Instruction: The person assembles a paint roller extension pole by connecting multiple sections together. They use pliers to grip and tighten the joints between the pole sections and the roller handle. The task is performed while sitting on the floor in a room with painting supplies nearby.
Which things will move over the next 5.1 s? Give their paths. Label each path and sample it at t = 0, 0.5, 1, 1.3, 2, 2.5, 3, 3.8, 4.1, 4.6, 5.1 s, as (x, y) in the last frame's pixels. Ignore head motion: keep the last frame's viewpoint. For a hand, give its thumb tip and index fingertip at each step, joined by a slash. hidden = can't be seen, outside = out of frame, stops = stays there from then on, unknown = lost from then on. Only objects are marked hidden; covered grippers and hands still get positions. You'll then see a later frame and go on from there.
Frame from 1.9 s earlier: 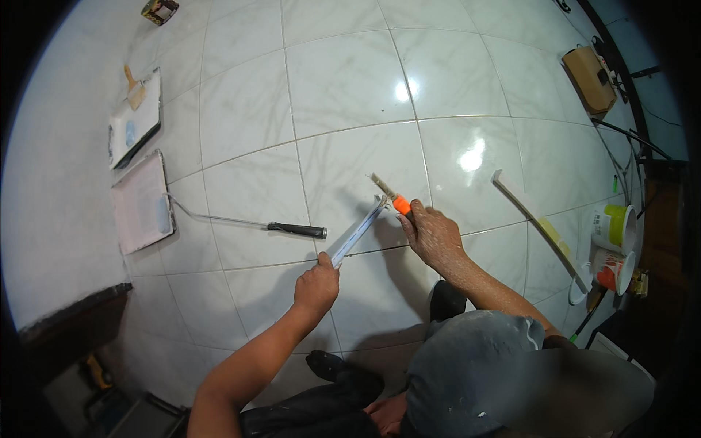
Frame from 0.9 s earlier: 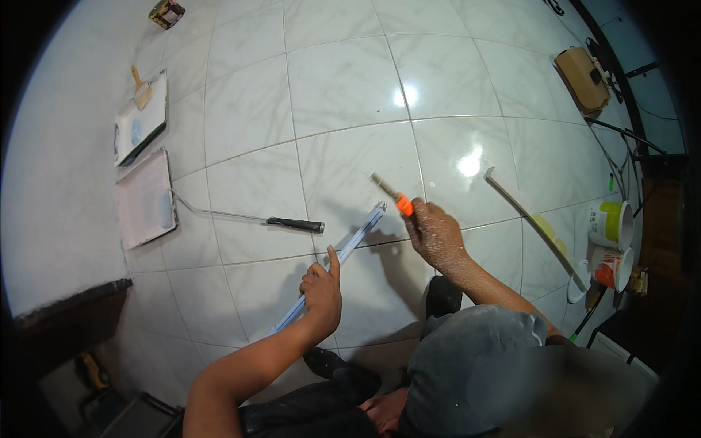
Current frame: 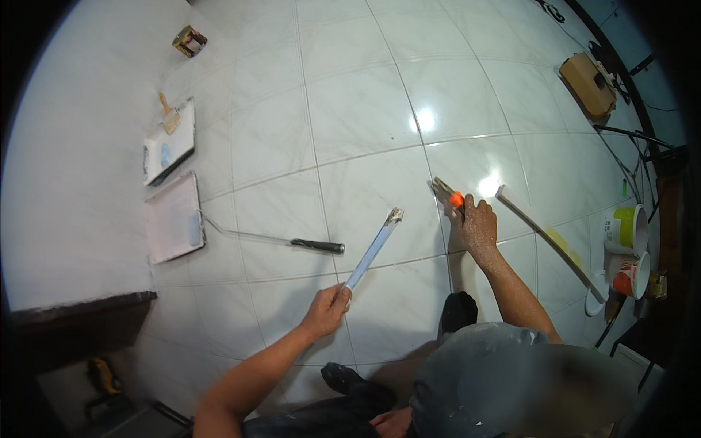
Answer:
light blue extension pole: (361, 268) (366, 218) (428, 275) (420, 268) (413, 272) (419, 259) (427, 264) (453, 261) (441, 282) (464, 269) (493, 366)
long paint roller with black handle: (266, 238) (266, 238) (263, 235) (257, 230) (238, 237) (232, 246) (240, 245) (220, 231) (227, 243) (178, 251) (127, 240)
left hand: (349, 287)/(347, 304) (343, 223)/(350, 213) (314, 248)/(317, 236) (309, 241)/(308, 228) (301, 250)/(290, 243) (305, 246)/(289, 253) (305, 249)/(306, 248) (298, 241)/(298, 240) (299, 253)/(299, 251) (305, 267)/(278, 254) (295, 286)/(281, 310)
right hand: (458, 213)/(470, 201) (386, 273)/(382, 250) (455, 293)/(459, 283) (452, 290)/(454, 281) (466, 290)/(464, 282) (465, 276)/(456, 255) (460, 286)/(464, 273) (476, 288)/(487, 280) (459, 293)/(486, 306) (424, 288)/(428, 261) (409, 360)/(418, 352)

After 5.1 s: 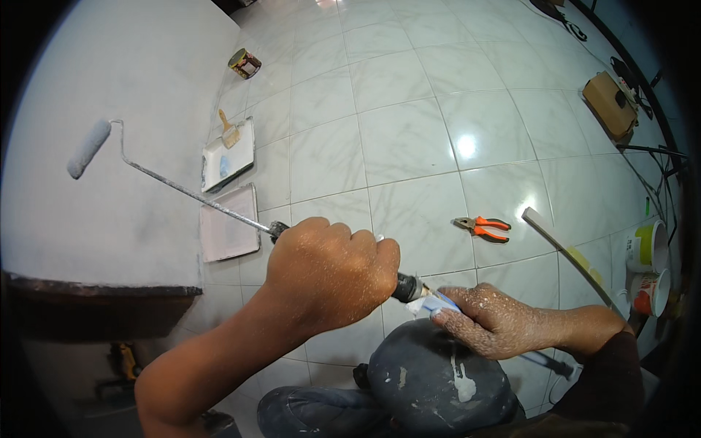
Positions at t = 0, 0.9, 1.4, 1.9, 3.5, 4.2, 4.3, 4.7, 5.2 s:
light blue extension pole: (498, 334) (403, 240) (368, 264) (334, 253) (357, 340) (374, 326) (363, 326) (364, 297) (380, 258)
long paint roller with black handle: (241, 218) (164, 85) (119, 170) (75, 188) (119, 261) (135, 242) (122, 245) (148, 240) (214, 226)
left hand: (361, 262)/(352, 273) (186, 124)/(227, 108) (159, 154)/(186, 217) (104, 181)/(144, 223) (134, 258)/(154, 284) (152, 232)/(170, 267) (140, 244)/(159, 274) (169, 222)/(189, 230) (268, 215)/(282, 220)
right hand: (435, 318)/(443, 324) (340, 217)/(362, 190) (349, 277)/(367, 276) (326, 277)/(339, 260) (269, 314)/(309, 337) (270, 307)/(310, 310) (263, 305)/(313, 327) (278, 296)/(301, 271) (354, 263)/(361, 256)

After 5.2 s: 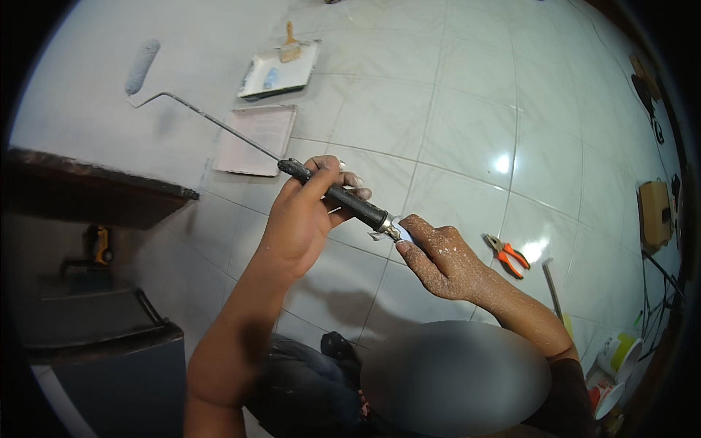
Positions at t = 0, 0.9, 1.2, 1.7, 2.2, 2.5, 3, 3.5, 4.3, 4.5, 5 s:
orange-handled pliers: (505, 253) (505, 253) (505, 253) (504, 254) (466, 253) (489, 248) (507, 240) (485, 285) (597, 314) (570, 280) (553, 297)
light blue extension pole: (427, 254) (479, 276) (475, 274) (466, 265) (495, 245) (514, 244) (519, 248) (508, 232) (487, 204) (497, 203) (499, 209)
long paint roller with black handle: (252, 143) (341, 188) (345, 190) (344, 188) (346, 171) (357, 162) (351, 163) (333, 154) (296, 147) (302, 152) (297, 143)
left hand: (325, 155)/(338, 166) (391, 204)/(392, 213) (389, 203)/(388, 214) (393, 207)/(389, 210) (409, 185)/(398, 185) (423, 178)/(413, 178) (415, 178)/(408, 179) (373, 153)/(384, 162) (325, 135)/(330, 144) (347, 142)/(351, 148) (337, 133)/(346, 142)
right hand: (399, 247)/(405, 242) (418, 240)/(429, 238) (420, 242)/(427, 235) (508, 270)/(516, 251) (465, 262)/(461, 251) (470, 254)/(468, 243) (497, 256)/(502, 240) (480, 295)/(493, 284) (592, 306)/(598, 305) (553, 298)/(570, 279) (539, 306)/(546, 301)

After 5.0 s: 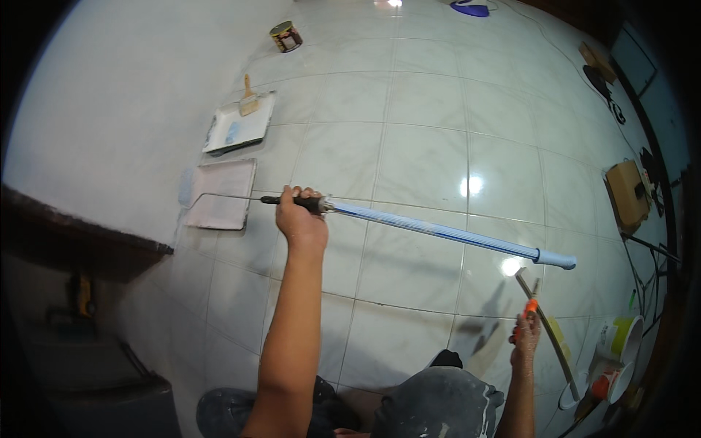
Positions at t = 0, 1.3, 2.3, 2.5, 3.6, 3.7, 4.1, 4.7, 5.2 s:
orange-handled pliers: (531, 306) (624, 306) (551, 285) (471, 292) (464, 290) stops
light blue extension pole: (451, 233) (447, 222) (472, 227) (465, 251) (159, 379) (144, 367) (231, 336) (220, 333) (194, 340)
long paint roller with black handle: (250, 198) (248, 201) (256, 192) (238, 176) (241, 137) (235, 141) (284, 117) (293, 154) (292, 149)
left hand: (286, 185)/(294, 193) (274, 186)/(276, 191) (295, 175)/(301, 183) (288, 167)/(295, 177) (292, 153)/(311, 183) (292, 160)/(306, 191) (327, 148)/(346, 179) (333, 172)/(345, 199) (334, 170)/(342, 199)
right hand: (518, 317)/(526, 311) (603, 296)/(619, 293) (527, 298)/(543, 285) (466, 306)/(486, 289) (437, 319)/(447, 314) (431, 322)/(443, 324) (426, 310)/(427, 318) (419, 309)/(428, 315) (415, 317)/(423, 328)

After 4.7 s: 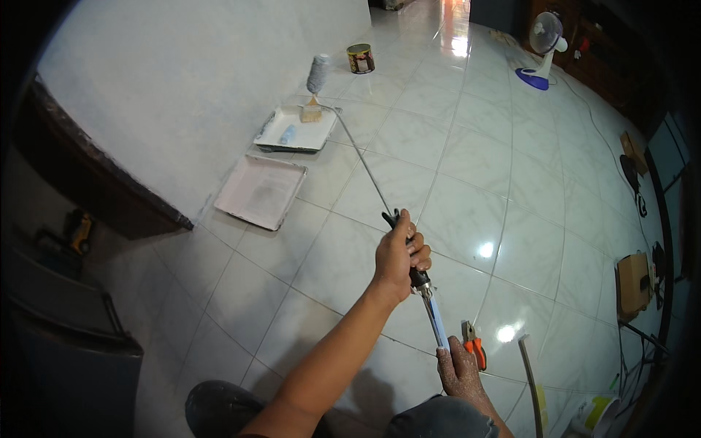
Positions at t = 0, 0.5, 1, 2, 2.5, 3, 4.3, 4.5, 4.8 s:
light blue extension pole: (440, 337) (441, 344) (449, 337) (425, 336) (396, 335) (491, 312) (441, 252) stops
long paint roller with black handle: (372, 180) (377, 175) (383, 181) (317, 232) (318, 213) (296, 170) (429, 228) (454, 229) (449, 225)
left hand: (404, 208)/(408, 236) (409, 207)/(408, 236) (419, 227)/(413, 248) (343, 239)/(352, 258) (347, 223)/(351, 240) (329, 190)/(334, 207) (308, 289)/(478, 305) (333, 284)/(490, 312) (290, 292)/(479, 323)
right hand: (440, 350)/(444, 356) (437, 356)/(438, 367) (435, 354)/(438, 371) (463, 370)/(478, 362) (448, 378)/(455, 389) (497, 341)/(503, 340) (434, 315)/(444, 317) (444, 317)/(452, 315) (437, 312)/(444, 312)

